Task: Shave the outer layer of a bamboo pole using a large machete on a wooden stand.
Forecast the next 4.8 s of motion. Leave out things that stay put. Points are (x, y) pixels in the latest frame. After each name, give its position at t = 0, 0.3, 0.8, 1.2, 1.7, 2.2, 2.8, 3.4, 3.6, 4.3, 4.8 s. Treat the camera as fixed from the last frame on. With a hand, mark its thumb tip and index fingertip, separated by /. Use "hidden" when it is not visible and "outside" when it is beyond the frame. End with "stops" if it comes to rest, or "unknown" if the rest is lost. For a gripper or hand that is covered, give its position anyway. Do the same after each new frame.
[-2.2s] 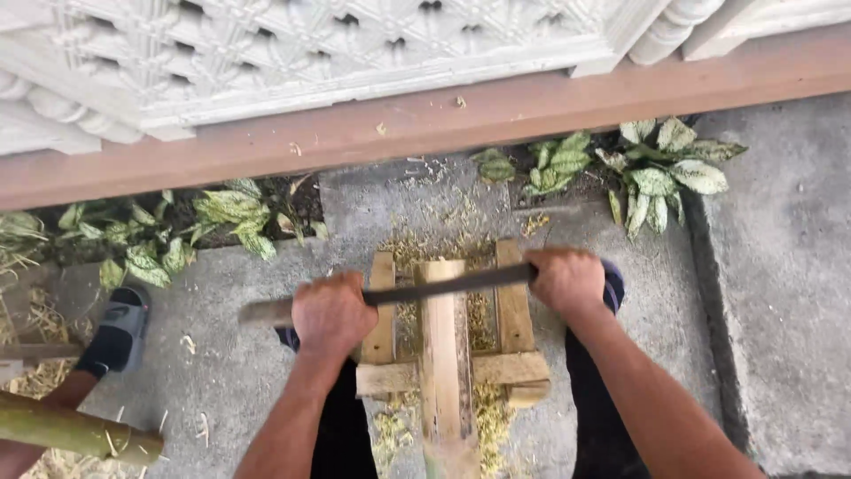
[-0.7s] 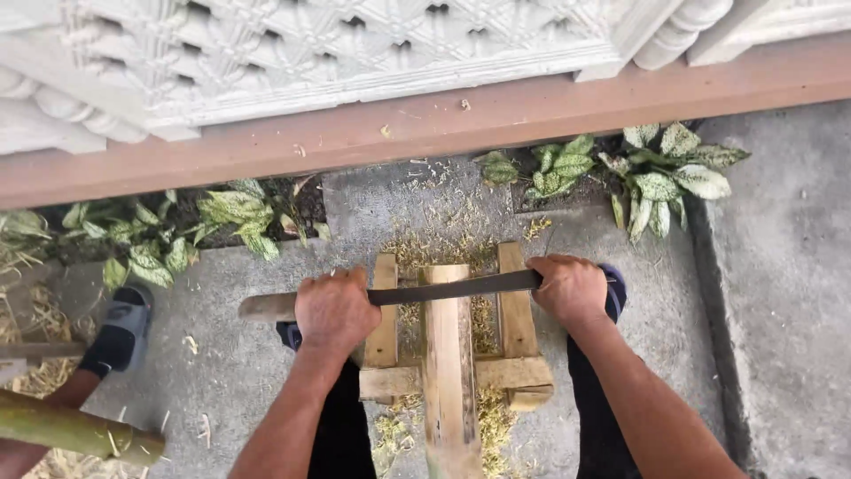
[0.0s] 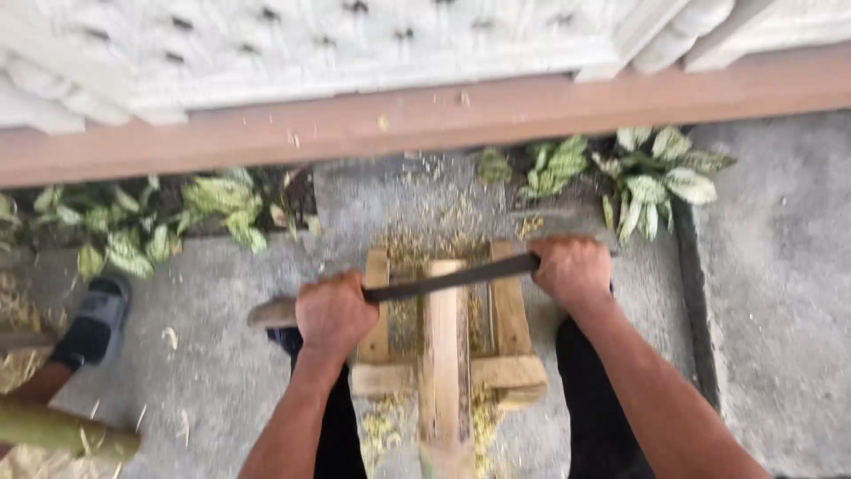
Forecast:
large machete: (415, 287) (422, 277) (429, 273) (394, 250) (316, 359) (307, 400) (318, 412) (355, 395) (353, 399) (339, 433) (320, 442)
left hand: (362, 288)/(355, 292) (371, 283)/(357, 279) (380, 280)/(366, 276) (340, 286)/(334, 293) (335, 449)/(329, 444) (344, 463)/(347, 471) (344, 458)/(353, 468) (380, 438)/(384, 439) (375, 444)/(380, 452) (365, 453)/(375, 462) (340, 466)/(353, 471)
right hand: (542, 241)/(538, 243) (541, 240)/(535, 235) (553, 230)/(542, 223) (515, 203)/(519, 157) (514, 207)/(520, 187) (486, 210)/(489, 228) (481, 245)/(484, 249) (518, 245)/(519, 235) (582, 271)/(594, 273) unknown

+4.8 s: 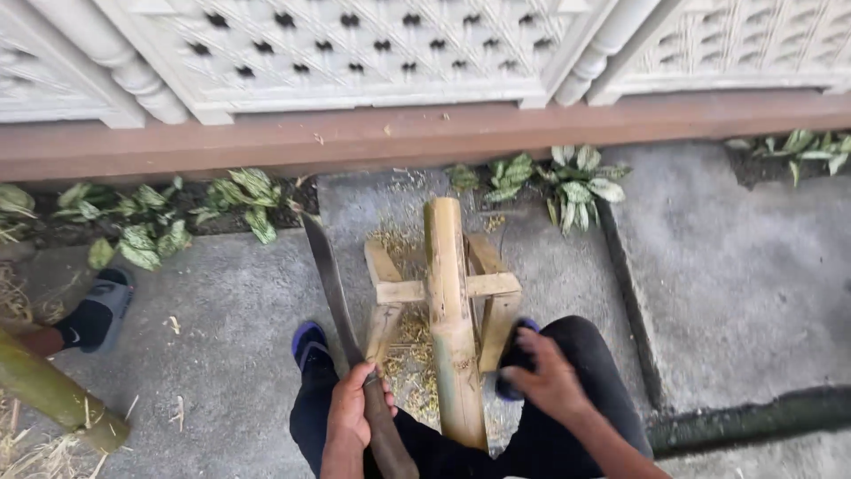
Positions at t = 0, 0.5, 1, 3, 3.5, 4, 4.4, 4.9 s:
large machete: (352, 349) (358, 314) (362, 306) hidden (379, 317) (380, 324) (390, 330) (381, 315)
left hand: (370, 365)/(378, 374) (379, 329)/(386, 336) (377, 327)/(381, 335) unknown
right hand: (512, 372)/(527, 333) (445, 389)/(461, 361) (450, 376)/(487, 348) (546, 347)/(553, 336) (551, 346)/(557, 332) (546, 339)/(551, 325) (540, 342)/(546, 328) (533, 340)/(538, 328)

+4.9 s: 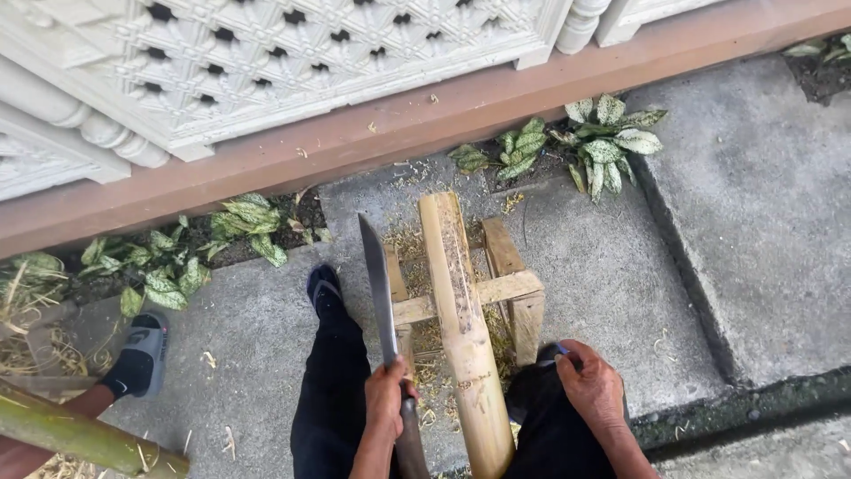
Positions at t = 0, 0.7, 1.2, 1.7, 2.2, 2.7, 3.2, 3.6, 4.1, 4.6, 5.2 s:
large machete: (390, 349) (407, 219) (410, 228) (428, 305) (438, 337) (436, 359) (445, 336) (448, 335) (402, 269) (407, 198) (400, 249)
left hand: (408, 363)/(410, 371) (405, 216)/(390, 233) (411, 221)/(393, 232) (424, 311)/(402, 319) (434, 347)/(412, 350) (438, 358)/(419, 360) (445, 344)/(429, 366) (442, 346)/(436, 362) (402, 270)/(385, 287) (405, 195)/(389, 208) (406, 248)/(385, 262)
right hand: (562, 359)/(567, 343) (480, 184)/(478, 141) (483, 201)/(505, 176) (496, 283)/(521, 258) (510, 321)/(526, 292) (516, 339)/(533, 304) outside/(562, 438) (572, 349)/(582, 318) (488, 243)/(499, 226) (479, 177)/(508, 163) (474, 228)/(505, 215)

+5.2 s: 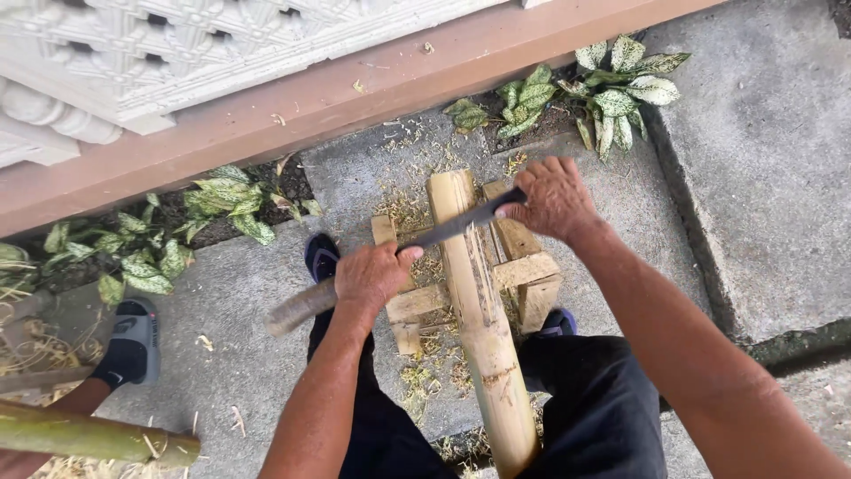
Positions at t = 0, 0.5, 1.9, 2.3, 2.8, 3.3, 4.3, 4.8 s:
large machete: (412, 245) (432, 353) (433, 340) (410, 198) (416, 253) (418, 254) (434, 328) (410, 211)
left hand: (420, 246)/(396, 260) (434, 358)/(409, 361) (432, 346)/(410, 357) (412, 205)/(391, 222) (415, 257)/(395, 277) (421, 265)/(399, 285) (440, 334)/(412, 344) (414, 215)/(391, 227)
right hand: (496, 215)/(528, 193) (513, 324)/(535, 292) (519, 316)/(533, 284) (497, 178)/(524, 156) (497, 227)/(521, 202) (504, 239)/(525, 219) (528, 308)/(545, 273) (494, 192)/(517, 164)

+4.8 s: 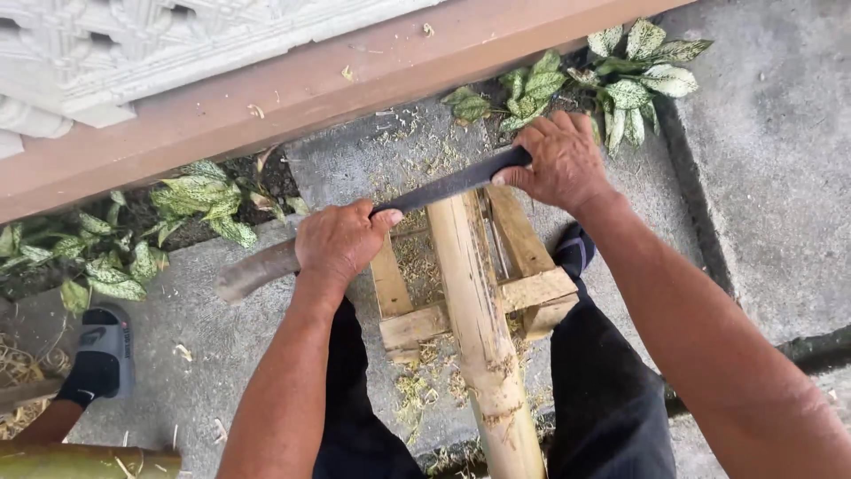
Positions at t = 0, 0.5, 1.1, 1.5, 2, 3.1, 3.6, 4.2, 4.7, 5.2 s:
large machete: (394, 206) (415, 359) (397, 228) (417, 334) (413, 311) (412, 314) (384, 182) (400, 241) (418, 358) (387, 199)
left hand: (398, 213)/(371, 223) (417, 367)/(386, 376) (399, 233)/(369, 243) (424, 340)/(393, 351) (414, 315)/(386, 326) (413, 323)/(385, 333) (388, 191)/(359, 205) (401, 252)/(373, 261) (416, 350)/(391, 358) (391, 209)/(363, 219)
right hand: (494, 185)/(522, 148) (516, 330)/(539, 291) (486, 198)/(516, 158) (523, 315)/(546, 273) (512, 280)/(538, 246) (509, 301)/(536, 260) (480, 160)/(516, 121) (492, 219)/(527, 180) (510, 331)/(534, 291) (483, 171)/(516, 133)

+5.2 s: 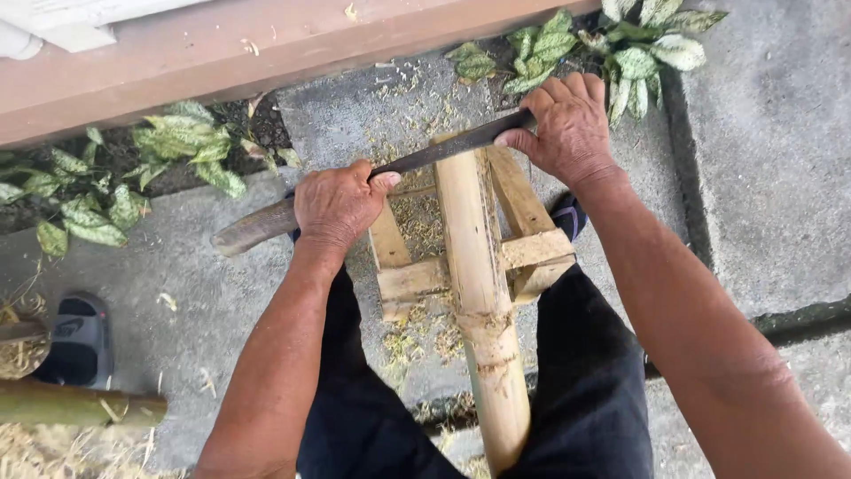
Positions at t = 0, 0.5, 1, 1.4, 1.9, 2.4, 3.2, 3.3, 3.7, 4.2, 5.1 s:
large machete: (394, 168) (393, 197) (397, 188) (413, 262) (419, 296) (413, 286) (428, 301) (422, 320) (423, 295) (422, 327) (426, 341)
left hand: (398, 178)/(367, 188) (394, 189)/(366, 200) (400, 207)/(370, 220) (419, 276)/(385, 283) (412, 299)/(384, 300) (416, 315)/(392, 310) (425, 315)/(402, 315) (431, 321)/(407, 323) (431, 314)/(402, 321) (417, 327)/(400, 308) (420, 324)/(405, 325)
right hand: (496, 146)/(532, 109) (497, 156)/(532, 124) (497, 170)/(525, 131) (516, 252)/(549, 216) (516, 267)/(549, 234) (518, 291)/(544, 257) (532, 279)/(550, 244) (537, 291)/(556, 259) (531, 290)/(556, 256) (526, 304)/(552, 269) (519, 299)/(539, 269)

